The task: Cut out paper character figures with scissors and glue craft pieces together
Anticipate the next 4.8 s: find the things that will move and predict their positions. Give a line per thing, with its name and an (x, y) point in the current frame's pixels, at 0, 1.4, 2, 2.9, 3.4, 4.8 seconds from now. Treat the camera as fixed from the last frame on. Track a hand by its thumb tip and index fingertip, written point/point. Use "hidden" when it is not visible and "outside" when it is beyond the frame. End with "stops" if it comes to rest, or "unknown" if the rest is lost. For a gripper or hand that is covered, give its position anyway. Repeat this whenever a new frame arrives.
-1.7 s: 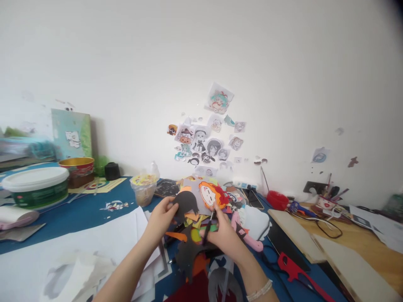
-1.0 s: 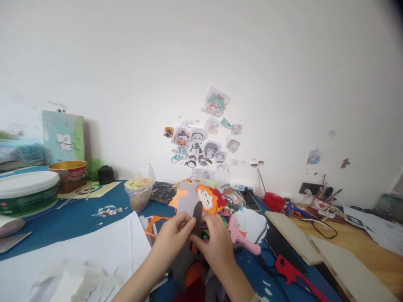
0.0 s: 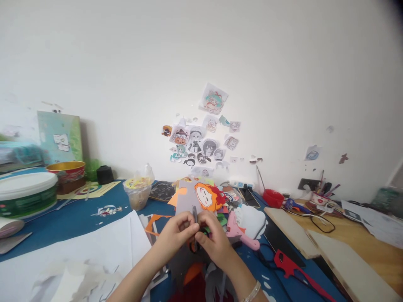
left hand: (201, 223)/(191, 230) (200, 223)/(198, 233) (191, 209)/(186, 220) (202, 224)/(202, 216) (201, 220)/(199, 214) (199, 222)/(199, 233)
right hand: (197, 234)/(199, 233) (203, 219)/(199, 218) (203, 214)/(202, 215) (204, 218)/(205, 199) (205, 218)/(200, 203) (208, 217)/(202, 219)

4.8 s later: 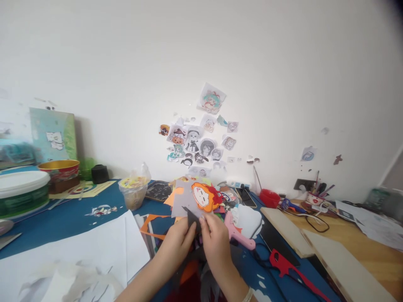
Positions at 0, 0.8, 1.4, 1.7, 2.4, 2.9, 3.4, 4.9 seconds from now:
right hand: (204, 217)/(198, 219) (200, 221)/(192, 222) (199, 220)/(193, 222) (202, 221)/(193, 222) (202, 221)/(196, 227) (199, 224)/(191, 222) (200, 223)/(194, 227) (204, 224)/(195, 220)

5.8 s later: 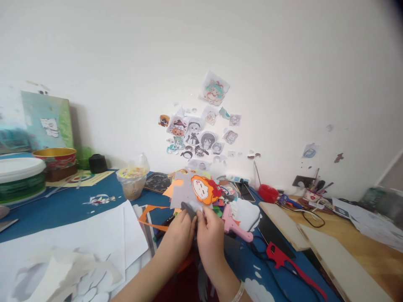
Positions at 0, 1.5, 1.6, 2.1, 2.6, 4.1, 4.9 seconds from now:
dark grey hair-shaped cutout: (188, 210) (189, 205) (190, 204) (193, 211) (193, 212) (189, 210) (195, 217)
left hand: (193, 223)/(200, 215) (192, 212)/(189, 223) (193, 213)/(191, 224) (193, 215)/(191, 226) (192, 217)/(187, 228) (191, 210)/(188, 224) (188, 213)/(185, 228)
right hand: (202, 211)/(194, 217) (199, 212)/(191, 208) (199, 213)/(191, 206) (203, 211)/(194, 210) (200, 211)/(194, 214) (198, 212)/(190, 208) (208, 207)/(202, 203)

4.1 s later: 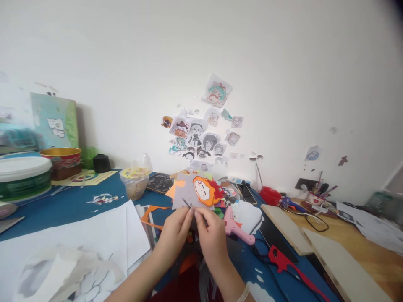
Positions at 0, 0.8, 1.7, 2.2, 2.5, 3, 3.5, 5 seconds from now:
dark grey hair-shaped cutout: (191, 211) (197, 219) (188, 218) (191, 221) (191, 220) (205, 225) (192, 210) (191, 216)
white paper template: hidden (203, 207) (193, 206) (198, 205) (198, 207) (216, 203) (225, 193) (230, 234)
left hand: (193, 211)/(189, 225) (190, 214)/(187, 229) (196, 210)/(199, 211) (198, 215)/(199, 227) (197, 213)/(200, 223) (207, 228)/(213, 234) (200, 212)/(205, 217) (193, 218)/(196, 226)
right hand: (199, 213)/(191, 209) (210, 208)/(204, 205) (201, 213)/(194, 207) (205, 209)/(200, 211) (200, 211)/(196, 209) (215, 202)/(210, 198) (228, 197)/(223, 197) (203, 213)/(195, 217)

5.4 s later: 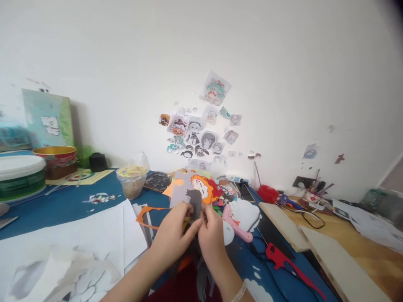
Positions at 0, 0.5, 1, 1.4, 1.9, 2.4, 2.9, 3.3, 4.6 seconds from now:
dark grey hair-shaped cutout: (195, 204) (200, 207) (197, 209) (192, 206) (188, 207) (193, 205) (186, 209) stops
left hand: (196, 216)/(193, 216) (190, 220)/(198, 208) (189, 213)/(189, 224) (189, 209)/(186, 223) (192, 212)/(191, 224) (193, 213)/(198, 219) (190, 215)/(188, 227) (193, 215)/(191, 226) (192, 213)/(191, 221)
right hand: (202, 211)/(195, 216) (198, 213)/(192, 217) (197, 217)/(197, 228) (194, 212)/(193, 217) (198, 212)/(192, 211) (198, 211)/(198, 206) (195, 214)/(187, 213) (194, 213)/(186, 211) (192, 214)/(185, 209)

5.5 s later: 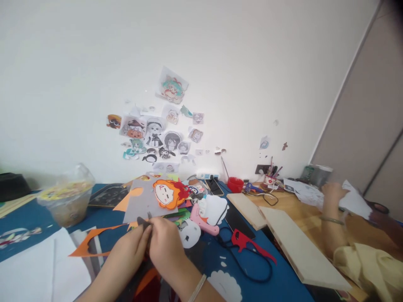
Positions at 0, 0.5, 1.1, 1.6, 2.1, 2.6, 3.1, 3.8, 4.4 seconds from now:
dark grey hair-shaped cutout: (144, 223) (142, 222) (137, 224) (142, 220) (141, 222) (141, 222) (148, 217) (141, 213) (140, 213)
left hand: (150, 228)/(150, 238) (152, 228)/(153, 236) (142, 223)/(142, 245) (149, 228)/(142, 247) (150, 227)/(142, 247) (150, 227)/(146, 245) (148, 226)/(142, 243) (141, 222)/(140, 240) (142, 222)/(140, 239)
right hand: (153, 227)/(143, 223) (154, 227)/(144, 226) (145, 228)/(143, 228) (154, 224)/(147, 225) (158, 223)/(148, 224) (159, 222)/(150, 225) (170, 215)/(169, 203) (175, 206)/(176, 198) (187, 197)/(181, 199)

